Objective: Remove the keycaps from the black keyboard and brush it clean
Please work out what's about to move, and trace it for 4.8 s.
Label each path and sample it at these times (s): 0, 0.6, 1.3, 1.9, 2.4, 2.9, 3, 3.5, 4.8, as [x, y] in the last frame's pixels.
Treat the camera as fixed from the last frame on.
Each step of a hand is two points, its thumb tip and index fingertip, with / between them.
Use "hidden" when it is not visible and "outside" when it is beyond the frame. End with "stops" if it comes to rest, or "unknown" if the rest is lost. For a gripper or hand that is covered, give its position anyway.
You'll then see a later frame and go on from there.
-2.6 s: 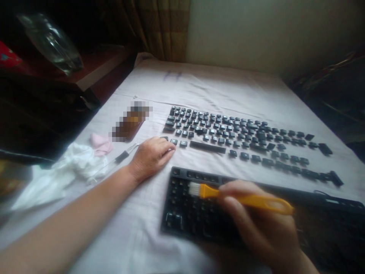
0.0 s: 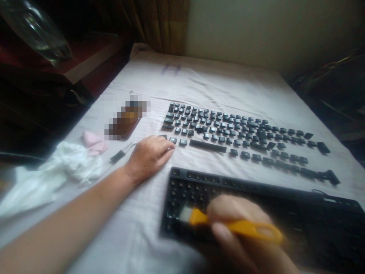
small yellow cleaning brush: [229, 225] [229, 220] [224, 227] [221, 224] [203, 226] [206, 234] [221, 222] [231, 210] [209, 234]
right hand: [215, 221]/[211, 229] [213, 219]/[207, 224] [210, 224]/[208, 232] [211, 214]/[214, 235] [199, 224]/[192, 234] [206, 222]/[199, 236] [215, 214]/[209, 229] [221, 209]/[212, 216] [207, 231]/[204, 251]

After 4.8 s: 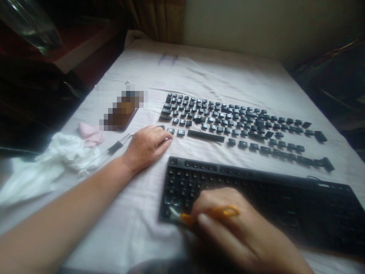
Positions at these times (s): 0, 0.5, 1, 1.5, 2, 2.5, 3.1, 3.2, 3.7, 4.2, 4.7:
small yellow cleaning brush: [204, 215] [209, 207] [260, 171] [296, 181] [233, 183] [224, 189] [213, 187] [212, 187] [215, 189] [210, 191] [205, 199]
right hand: [202, 213]/[200, 231] [205, 202]/[198, 216] [246, 170]/[239, 169] [266, 176]/[260, 171] [222, 178]/[215, 182] [217, 185]/[210, 191] [206, 184]/[200, 186] [205, 185]/[198, 187] [208, 186]/[201, 188] [204, 189]/[196, 194] [196, 197]/[190, 201]

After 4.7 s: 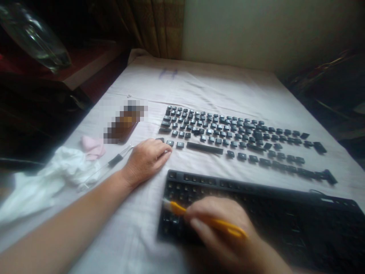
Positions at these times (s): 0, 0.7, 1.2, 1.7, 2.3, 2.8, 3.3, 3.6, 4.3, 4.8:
small yellow cleaning brush: [204, 218] [206, 215] [210, 218] [200, 214] [203, 206] [210, 210] [196, 197] [194, 199] [212, 192] [195, 203]
right hand: [195, 215]/[189, 220] [195, 214]/[189, 215] [198, 214]/[194, 217] [189, 215]/[189, 216] [193, 205]/[191, 208] [197, 206]/[194, 210] [184, 195]/[181, 200] [181, 196]/[178, 204] [200, 189]/[194, 198] [189, 201]/[179, 207]

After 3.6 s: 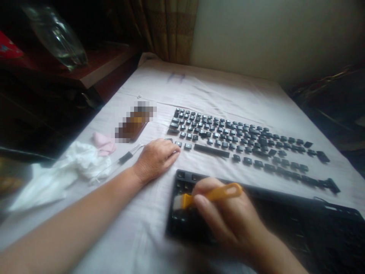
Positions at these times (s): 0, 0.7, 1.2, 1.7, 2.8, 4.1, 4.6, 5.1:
small yellow cleaning brush: [207, 196] [225, 190] [207, 200] [216, 207] [247, 218] [226, 206] [223, 199] [248, 219]
right hand: [196, 193]/[191, 200] [213, 188]/[207, 196] [201, 198]/[192, 204] [209, 205]/[201, 211] [230, 206]/[226, 218] [215, 198]/[208, 203] [213, 195]/[208, 201] [232, 209]/[228, 220]

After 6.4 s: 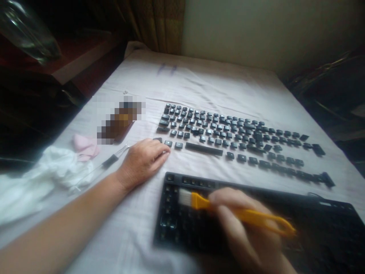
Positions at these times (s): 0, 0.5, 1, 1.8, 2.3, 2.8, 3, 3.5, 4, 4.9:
small yellow cleaning brush: [235, 212] [233, 209] [233, 207] [227, 205] [256, 192] [257, 192] [270, 199] [254, 208] [234, 211] [228, 207]
right hand: [222, 205]/[213, 210] [220, 201]/[211, 205] [220, 200]/[211, 205] [220, 199]/[211, 203] [241, 187]/[233, 184] [241, 188]/[239, 183] [248, 193]/[249, 187] [244, 201]/[235, 205] [227, 204]/[218, 210] [218, 205]/[213, 209]

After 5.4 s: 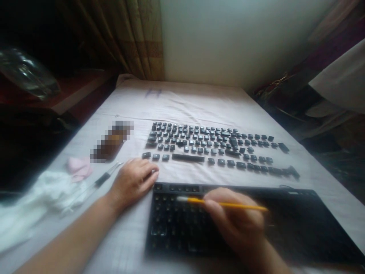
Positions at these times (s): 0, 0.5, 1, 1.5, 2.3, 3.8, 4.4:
small yellow cleaning brush: [221, 204] [216, 206] [226, 206] [214, 204] [218, 201] [224, 197] [221, 198]
right hand: [206, 198]/[205, 206] [206, 197]/[200, 204] [211, 198]/[205, 202] [202, 197]/[200, 206] [204, 196]/[201, 205] [212, 192]/[209, 203] [210, 192]/[208, 204]

